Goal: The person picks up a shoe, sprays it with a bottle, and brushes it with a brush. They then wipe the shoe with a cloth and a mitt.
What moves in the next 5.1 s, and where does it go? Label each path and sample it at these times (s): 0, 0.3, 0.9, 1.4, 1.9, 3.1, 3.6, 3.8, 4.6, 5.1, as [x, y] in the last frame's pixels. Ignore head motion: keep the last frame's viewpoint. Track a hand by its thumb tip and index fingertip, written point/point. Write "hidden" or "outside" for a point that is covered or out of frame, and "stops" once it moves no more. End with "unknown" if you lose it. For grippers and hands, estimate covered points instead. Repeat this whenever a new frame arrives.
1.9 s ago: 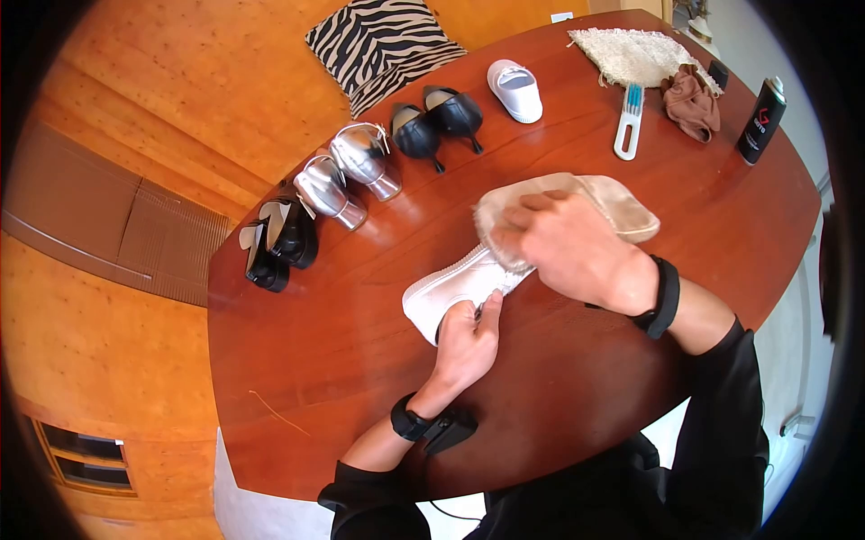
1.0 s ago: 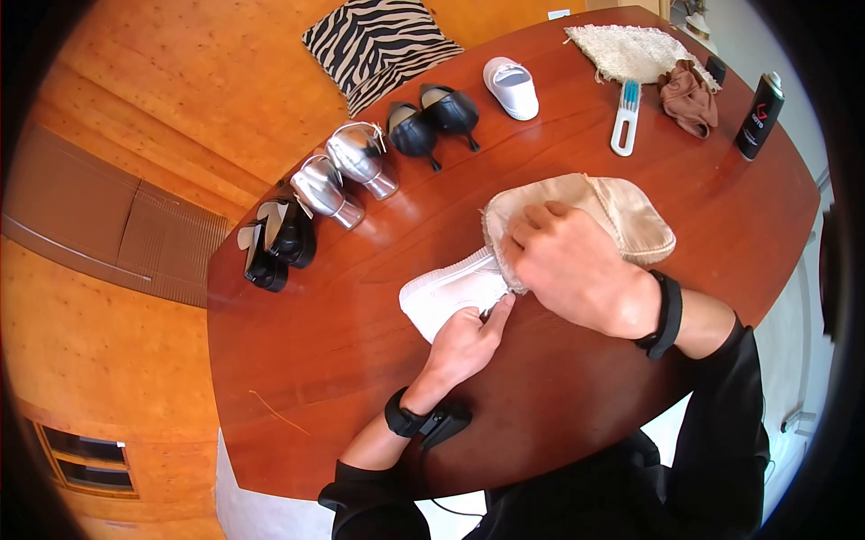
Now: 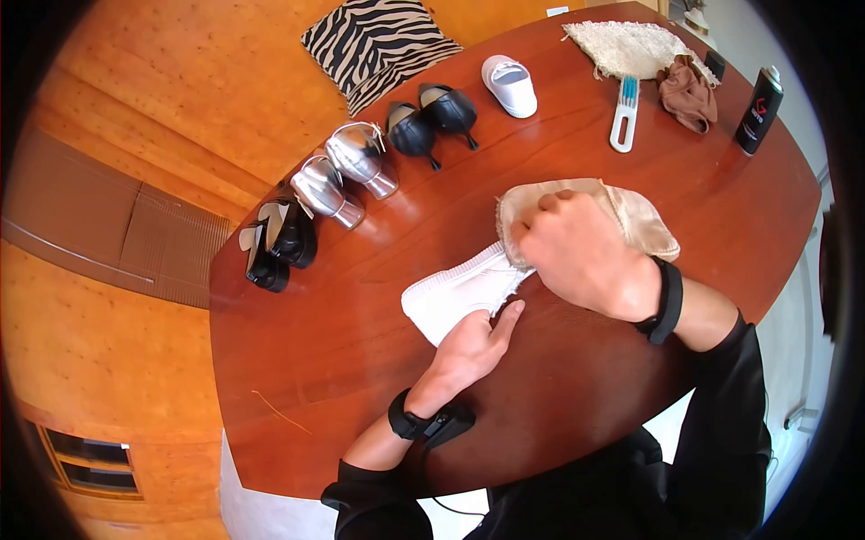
white lace-up sneaker: [468, 286] [430, 311] [462, 291] [428, 310] [463, 279] [468, 272] [486, 279] [482, 295] [485, 285] [492, 293]
beige polishing mitt: [585, 221] [509, 258] [556, 224] [514, 255] [575, 210] [551, 215] [560, 216] [544, 238] [551, 207] [522, 224]
left hand: [519, 304]/[505, 314] [514, 320]/[507, 307] [522, 307]/[507, 311] [512, 326]/[510, 302] [511, 297]/[500, 306] [471, 290]/[441, 292] [506, 334]/[495, 297] [512, 336]/[499, 294] [527, 359]/[483, 324] [531, 372]/[505, 330]
right hand: [549, 260]/[542, 249] [491, 316]/[470, 294] [546, 262]/[532, 245] [494, 315]/[462, 290] [544, 241]/[530, 226] [521, 247]/[502, 224] [529, 253]/[512, 234] [520, 277]/[493, 254] [530, 233]/[501, 221] [517, 265]/[472, 247]

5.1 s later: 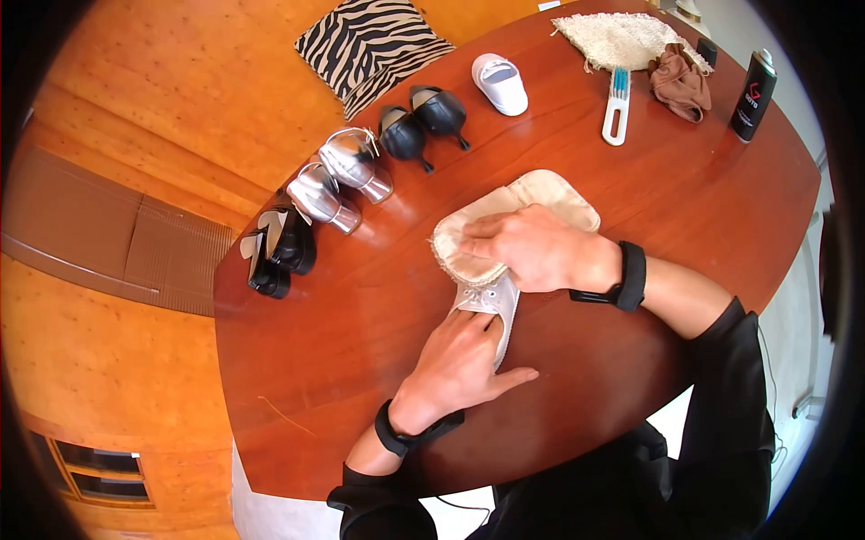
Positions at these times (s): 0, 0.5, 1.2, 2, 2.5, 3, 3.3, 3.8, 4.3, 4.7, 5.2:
white lace-up sneaker: [485, 293] [487, 303] [476, 289] [469, 286] [463, 289] [463, 283] [461, 282] [458, 277] [456, 280] [460, 274] [472, 272]
beige polishing mitt: [514, 223] [504, 239] [536, 204] [558, 198] [519, 221] [512, 205] [520, 230] [501, 197] [512, 235] [482, 190] [514, 209]
left hand: [527, 371]/[500, 329] [530, 356]/[499, 312] [520, 364]/[476, 338] [508, 363]/[470, 334] [509, 347]/[483, 308] [506, 348]/[467, 327] [500, 349]/[472, 319] [504, 344]/[465, 329] stops
right hand: [511, 264]/[466, 248] [523, 276]/[471, 267] [529, 234]/[496, 217] [530, 232]/[510, 220] [501, 259]/[471, 245] [499, 241]/[462, 227] [510, 264]/[472, 243] [491, 228]/[454, 219] [521, 265]/[472, 248] [471, 213]/[444, 220] [517, 236]/[474, 226]

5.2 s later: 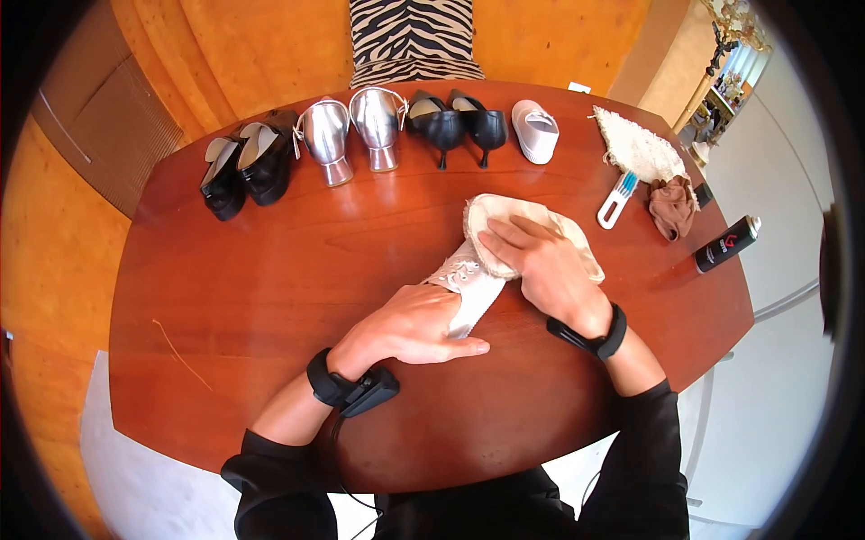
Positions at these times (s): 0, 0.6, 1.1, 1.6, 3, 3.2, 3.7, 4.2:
white lace-up sneaker: [468, 277] [460, 282] [482, 242] [469, 291] [452, 318] [474, 288] [458, 295] [465, 284]
beige polishing mitt: [531, 239] [534, 262] [525, 309] [540, 257] [533, 286] [535, 256] [542, 277] [537, 245]
left hand: [479, 348]/[440, 326] [482, 347]/[479, 309] [462, 293]/[467, 286] [466, 298]/[458, 289] [465, 290]/[462, 295] [480, 302]/[468, 293] [484, 325]/[470, 296] [483, 335]/[463, 306]
right hand: [521, 262]/[490, 236] [514, 293]/[493, 256] [482, 352]/[471, 311] [505, 282]/[495, 244] [489, 315]/[485, 276] [506, 274]/[493, 236] [502, 313]/[492, 276] [501, 270]/[487, 237]

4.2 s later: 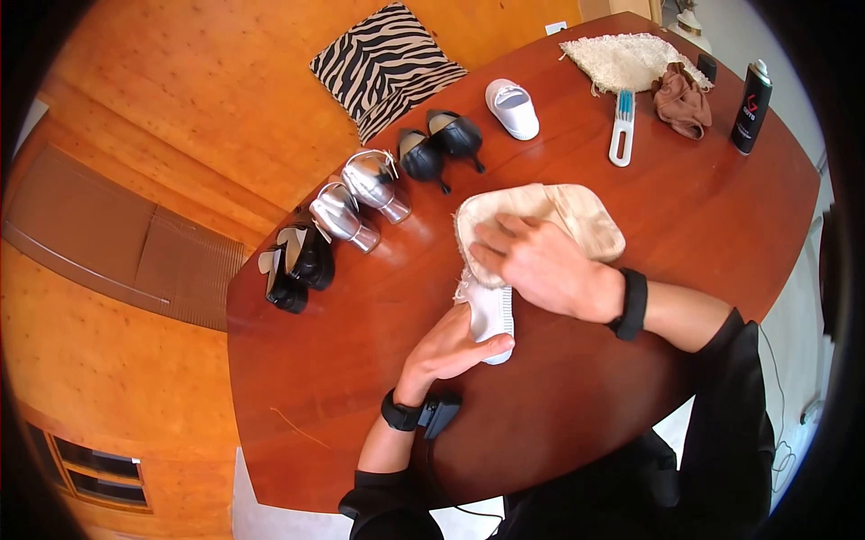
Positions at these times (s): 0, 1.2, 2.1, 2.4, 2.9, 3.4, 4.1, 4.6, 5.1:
white lace-up sneaker: [485, 297] [480, 301] [481, 342] [481, 303] [477, 309] [477, 342] [450, 290] [468, 279] [475, 295]
beige polishing mitt: [538, 231] [539, 236] [542, 269] [532, 246] [524, 240] [519, 269] [521, 300] [530, 326] [528, 266]
left hand: [511, 340]/[498, 315] [493, 327]/[496, 320] [479, 320]/[490, 330] [489, 321]/[497, 326] [489, 322]/[499, 313] [470, 310]/[491, 328] [430, 305]/[486, 279] [452, 305]/[497, 302] [459, 302]/[496, 309]
right hand: [513, 270]/[487, 246] [506, 277]/[495, 257] [516, 314]/[486, 290] [518, 277]/[475, 254] [503, 282]/[472, 257] [497, 309]/[471, 282] [496, 346]/[472, 315] [502, 375]/[482, 343] [513, 295]/[480, 265]

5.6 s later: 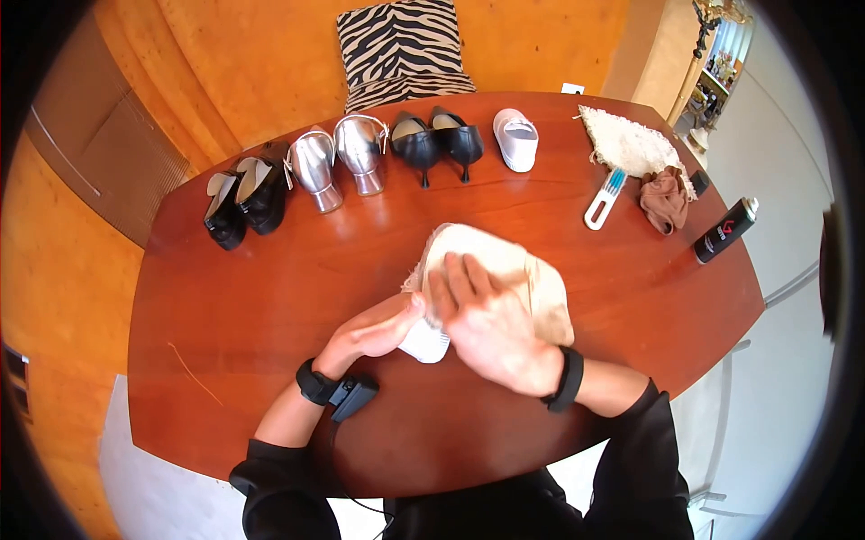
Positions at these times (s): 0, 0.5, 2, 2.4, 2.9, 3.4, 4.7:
white lace-up sneaker: [422, 296] [425, 291] [440, 305] [447, 288] [448, 283] [440, 307] [430, 326]
beige polishing mitt: [495, 285] [508, 284] [505, 249] [511, 249] [510, 233] [519, 281] [520, 285]
left hand: [417, 293]/[441, 313] [455, 331]/[447, 320] [465, 357]/[451, 328] [466, 357]/[446, 321] [456, 362]/[442, 313] [453, 335]/[451, 314] [440, 309]/[443, 315]
right hand: [461, 310]/[447, 272] [467, 324]/[452, 294] [462, 288]/[451, 264] [475, 274]/[463, 249] [482, 255]/[464, 228] [472, 315]/[475, 298] [465, 327]/[470, 308]

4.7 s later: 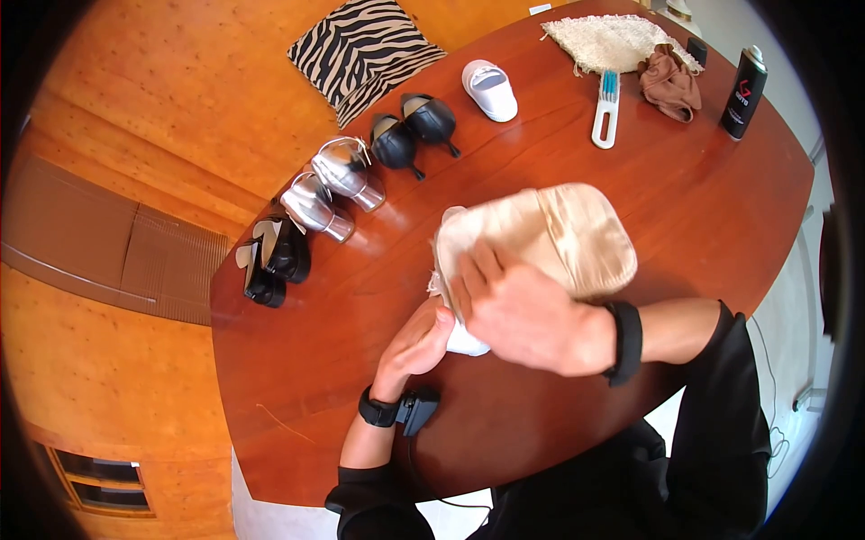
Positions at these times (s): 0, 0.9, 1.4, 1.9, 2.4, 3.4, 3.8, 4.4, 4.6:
white lace-up sneaker: [453, 324] [447, 260] [466, 281] [477, 272] [445, 284] [430, 294] [422, 309] [460, 318] [472, 317]
beige polishing mitt: [534, 248] [538, 276] [515, 206] [531, 194] [553, 220] [556, 248] [513, 262] [511, 260] [545, 260]
left hand: [444, 311]/[472, 304] [441, 311]/[465, 313] [468, 309]/[472, 309] [510, 338]/[480, 317] [470, 327]/[436, 312] [429, 291]/[406, 291] [400, 266]/[423, 291] [427, 321]/[447, 324] [446, 325]/[449, 315]
right hand: [489, 314]/[489, 292] [492, 342]/[489, 321] [484, 237]/[466, 215] [497, 222]/[483, 209] [511, 257]/[507, 252] [512, 296]/[517, 297] [478, 313]/[455, 285] [486, 302]/[454, 277] [523, 304]/[497, 292]

